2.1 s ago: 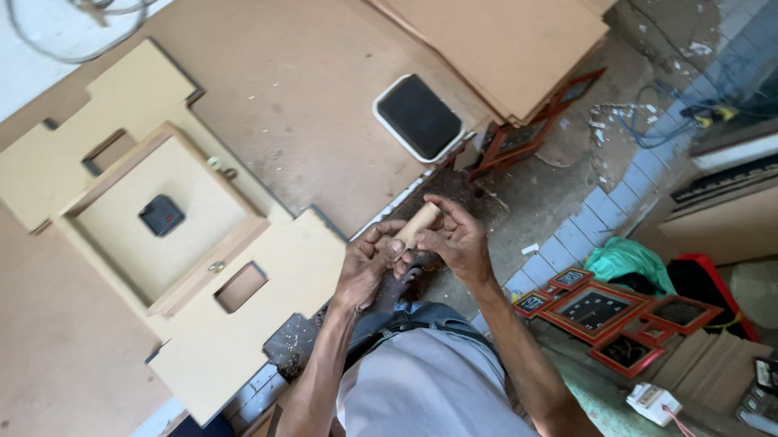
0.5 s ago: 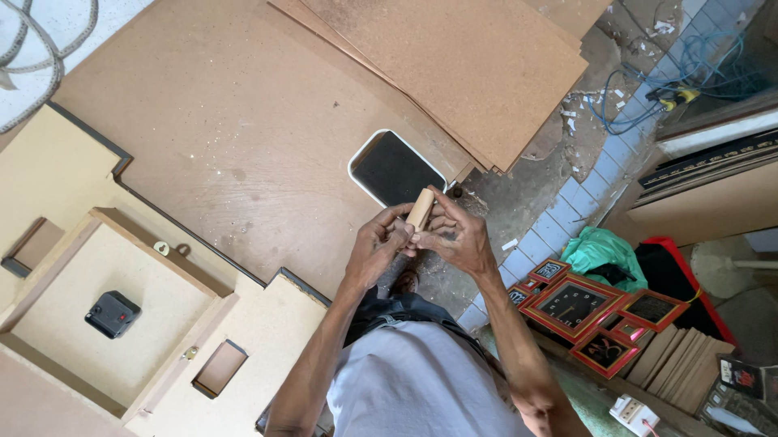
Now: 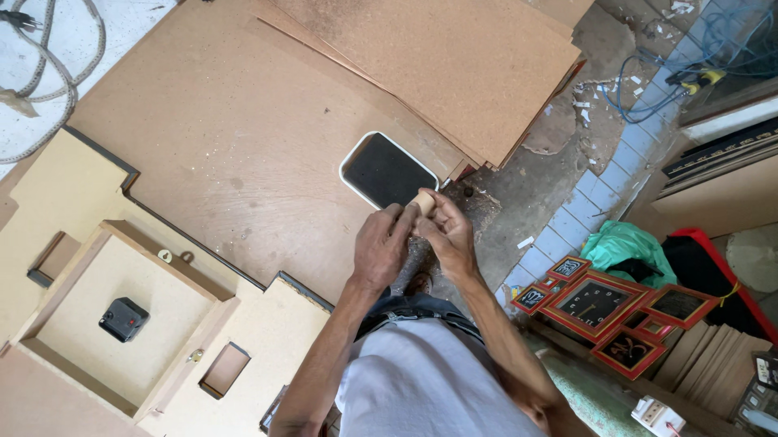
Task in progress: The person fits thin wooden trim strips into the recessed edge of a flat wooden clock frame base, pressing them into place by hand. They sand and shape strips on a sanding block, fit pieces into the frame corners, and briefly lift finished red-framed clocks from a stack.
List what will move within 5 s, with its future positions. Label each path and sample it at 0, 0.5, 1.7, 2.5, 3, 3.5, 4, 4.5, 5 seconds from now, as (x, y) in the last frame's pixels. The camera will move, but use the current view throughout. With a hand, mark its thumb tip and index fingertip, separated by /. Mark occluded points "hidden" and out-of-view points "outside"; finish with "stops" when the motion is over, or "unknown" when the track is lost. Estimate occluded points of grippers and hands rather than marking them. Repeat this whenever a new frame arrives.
brown paper tape strip: (422, 204) (403, 220) (387, 169) (380, 165) (367, 151) (380, 165) (378, 163) (375, 161) (391, 173)
left hand: (404, 232)/(410, 205) (394, 215)/(401, 192) (371, 156)/(351, 131) (373, 163)/(358, 138) (362, 144)/(352, 124) (366, 157)/(363, 138) (423, 225)/(401, 168) (424, 233)/(404, 167) (424, 233)/(403, 165)
right hand: (418, 222)/(423, 190) (401, 239)/(412, 211) (406, 188)/(415, 170) (380, 242)/(387, 180) (364, 225)/(372, 158) (377, 254)/(391, 184) (428, 224)/(419, 197) (413, 201)/(430, 198) (433, 213)/(442, 214)

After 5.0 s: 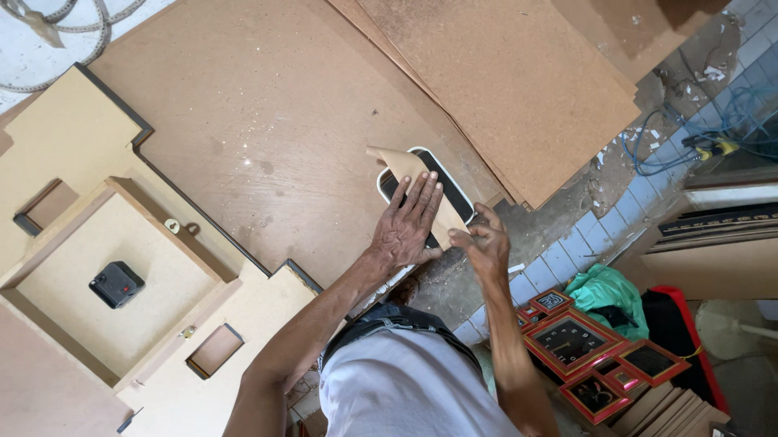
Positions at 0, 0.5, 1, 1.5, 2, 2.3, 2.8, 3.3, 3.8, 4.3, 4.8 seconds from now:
brown paper tape strip: (419, 188) (452, 232) (461, 249) (475, 243) (461, 237) (426, 179) (412, 173) (408, 166) (413, 172) (413, 171) (414, 162)
left hand: (439, 256)/(435, 185) (438, 246)/(430, 188) (451, 254)/(428, 187) (458, 232)/(436, 184) (422, 196)/(432, 197) (401, 143)/(397, 143) (390, 138)/(390, 135) (390, 137)/(390, 136) (427, 197)/(423, 166) (444, 261)/(445, 194) (453, 244)/(451, 179)
right hand: (451, 237)/(459, 239) (487, 283)/(491, 284) (489, 295)/(492, 299) (504, 283)/(503, 273) (487, 278)/(489, 272) (459, 226)/(463, 231) (445, 215)/(484, 197) (401, 258)/(424, 195) (460, 226)/(466, 208) (450, 225)/(467, 210) (448, 201)/(460, 201)

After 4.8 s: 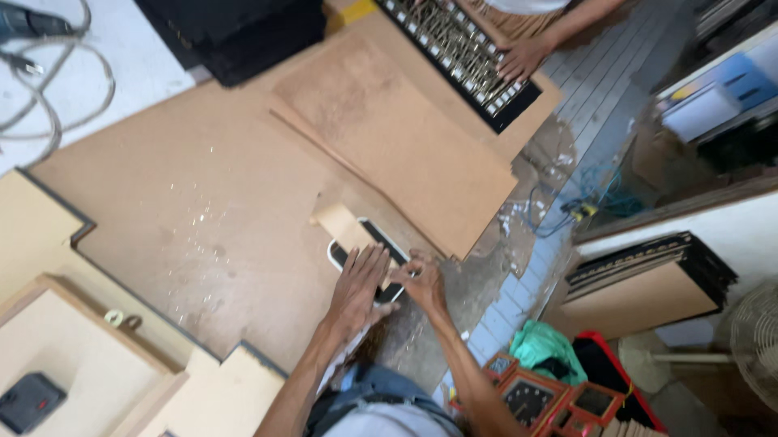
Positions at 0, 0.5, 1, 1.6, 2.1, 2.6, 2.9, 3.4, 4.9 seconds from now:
brown paper tape strip: (355, 239) (381, 269) (286, 374) (156, 410) (160, 405) (155, 404) (155, 401) (155, 407) (146, 416)
left hand: (399, 307)/(389, 249) (365, 272)/(369, 256) (232, 428)/(226, 424) outside outside outside outside outside outside
right hand: (388, 271)/(399, 270) (398, 273)/(405, 271) (321, 323)/(315, 317) (223, 332)/(218, 323) (228, 326)/(225, 317) (222, 325)/(219, 316) (218, 322)/(217, 312) (216, 325)/(215, 317) outside/(83, 428)

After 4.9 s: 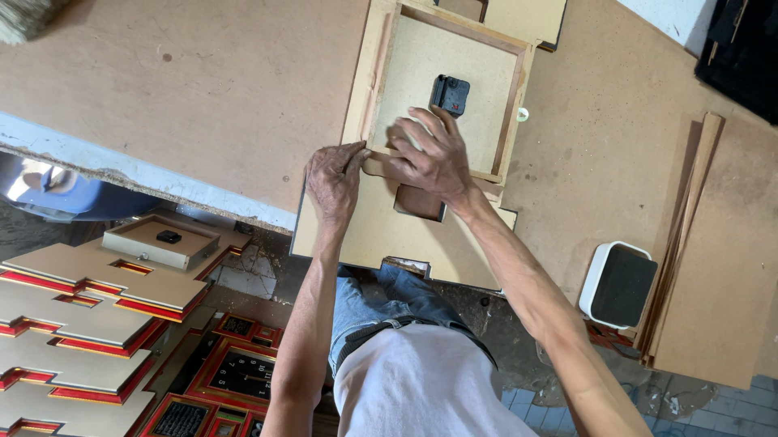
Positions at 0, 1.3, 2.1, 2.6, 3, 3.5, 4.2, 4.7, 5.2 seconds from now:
brown paper tape strip: (425, 181) (433, 179) (439, 178) (444, 178) (442, 176) (434, 175) (442, 177) stops
left hand: (368, 151)/(362, 142) (410, 166)/(405, 152) (405, 167)/(415, 149) (398, 167)/(402, 151) (391, 159)/(397, 149) (405, 211)/(410, 173) (376, 164)/(373, 131) (365, 160)/(380, 136) (390, 163)/(395, 132)
right hand: (391, 161)/(400, 143) (441, 175)/(446, 161) (446, 176)/(454, 164) (455, 188)/(467, 172) (460, 175)/(462, 167) (411, 226)/(417, 184) (460, 222)/(466, 196) (456, 224)/(464, 196) (454, 221)/(461, 202)

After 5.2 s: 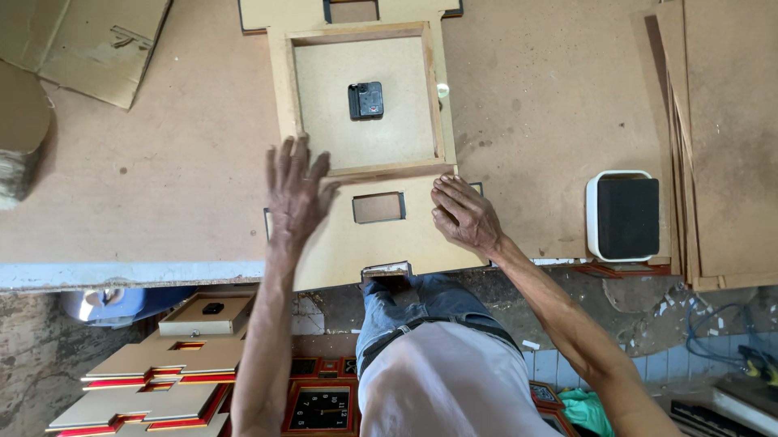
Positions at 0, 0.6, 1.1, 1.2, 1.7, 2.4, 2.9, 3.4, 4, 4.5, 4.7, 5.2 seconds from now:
left hand: (348, 178)/(340, 148) (431, 180)/(437, 168) (440, 163)/(437, 145) (440, 154)/(437, 136) (425, 136)/(423, 117) (431, 175)/(444, 149) (436, 172)/(434, 168) (446, 162)/(437, 163) (435, 169)/(443, 118) (324, 176)/(326, 140) (337, 177)/(330, 145) (334, 171)/(323, 148)
right hand: (432, 208)/(431, 188) (428, 201)/(426, 181) (474, 182)/(478, 169) (466, 186)/(471, 173) (420, 169)/(426, 145) (447, 163)/(451, 147) (419, 195)/(431, 170) (448, 218)/(452, 196) (451, 212)/(453, 189) (451, 191)/(458, 178) (430, 170)/(441, 137) (367, 165)/(377, 148)

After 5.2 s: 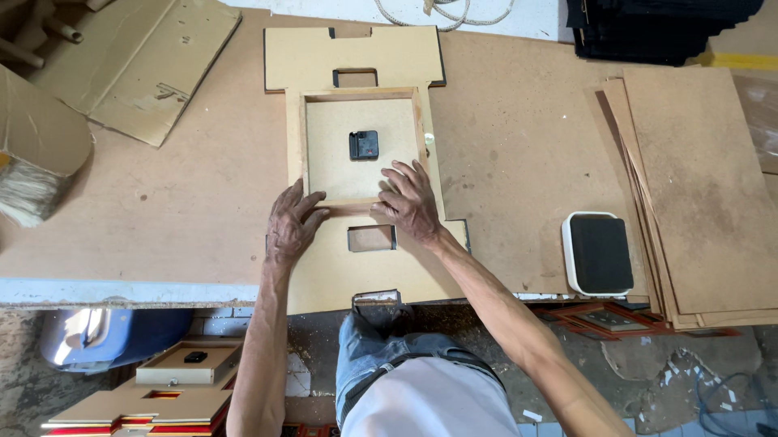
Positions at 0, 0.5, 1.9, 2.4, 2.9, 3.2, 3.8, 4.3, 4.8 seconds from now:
brown paper tape strip: (361, 210) (361, 210) (361, 210) (361, 210) (361, 210) (361, 210) (361, 210) (335, 251) hidden
wooden clock frame with black movement: (363, 146) (363, 146) (363, 146) (363, 146) (363, 146) (363, 146) (388, 168) (379, 191) (427, 181)
left hand: (334, 209)/(325, 188) (328, 210)/(313, 181) (353, 176)/(324, 142) (331, 194)/(313, 166) (325, 191)/(308, 162) (327, 185)/(307, 158) (317, 192)/(314, 176) (273, 187)/(302, 189) (397, 244)/(424, 275)
right hand: (364, 203)/(373, 189) (376, 209)/(380, 199) (418, 283)/(434, 264) (298, 428)/(291, 394) outside outside (348, 313)/(350, 263) (297, 341)/(319, 296) (367, 373)/(414, 303)

